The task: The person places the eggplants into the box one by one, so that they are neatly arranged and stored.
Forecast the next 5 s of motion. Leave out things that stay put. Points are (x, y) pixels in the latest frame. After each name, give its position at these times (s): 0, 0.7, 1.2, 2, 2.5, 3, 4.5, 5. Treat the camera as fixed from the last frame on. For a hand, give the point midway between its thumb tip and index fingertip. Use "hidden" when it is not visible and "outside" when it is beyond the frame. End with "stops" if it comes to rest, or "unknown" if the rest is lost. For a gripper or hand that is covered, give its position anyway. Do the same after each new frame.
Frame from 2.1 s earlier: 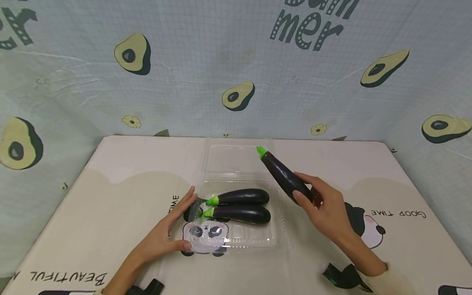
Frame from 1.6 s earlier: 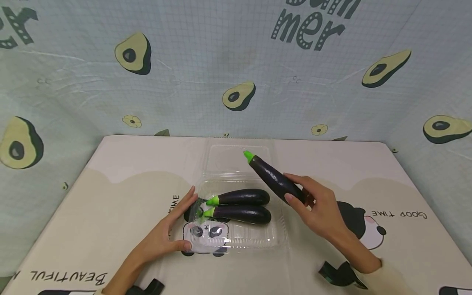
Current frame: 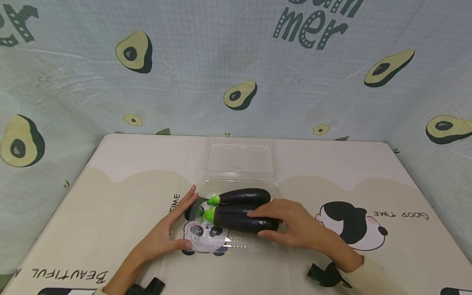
dark purple eggplant with green stem: (242, 220) (239, 226) (238, 226) (237, 229) stops
left hand: (193, 221) (193, 220) (193, 220) (193, 220) (193, 219) (186, 205) (195, 157) (201, 158)
right hand: (251, 226) (246, 228) (244, 228) (245, 234) (244, 233) (250, 213) (280, 158) (279, 157)

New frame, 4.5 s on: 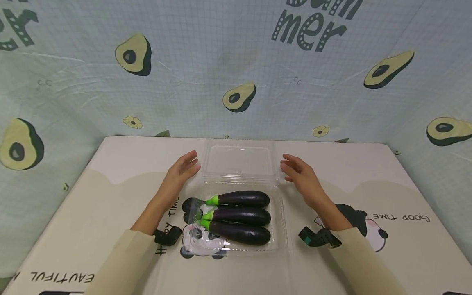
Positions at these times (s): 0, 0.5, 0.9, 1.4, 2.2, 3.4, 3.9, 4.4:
left hand: (194, 159) (200, 160) (197, 155) (194, 151) (193, 151) (189, 156) (187, 168) (185, 185)
right hand: (279, 160) (278, 159) (280, 157) (283, 154) (286, 156) (291, 160) (296, 170) (297, 185)

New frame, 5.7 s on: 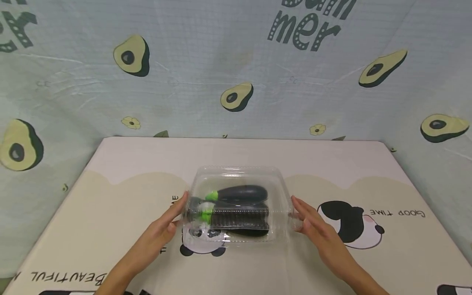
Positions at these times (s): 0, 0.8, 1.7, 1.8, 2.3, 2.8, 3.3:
left hand: (180, 206) (184, 214) (188, 220) stops
right hand: (294, 210) (289, 220) (284, 223) stops

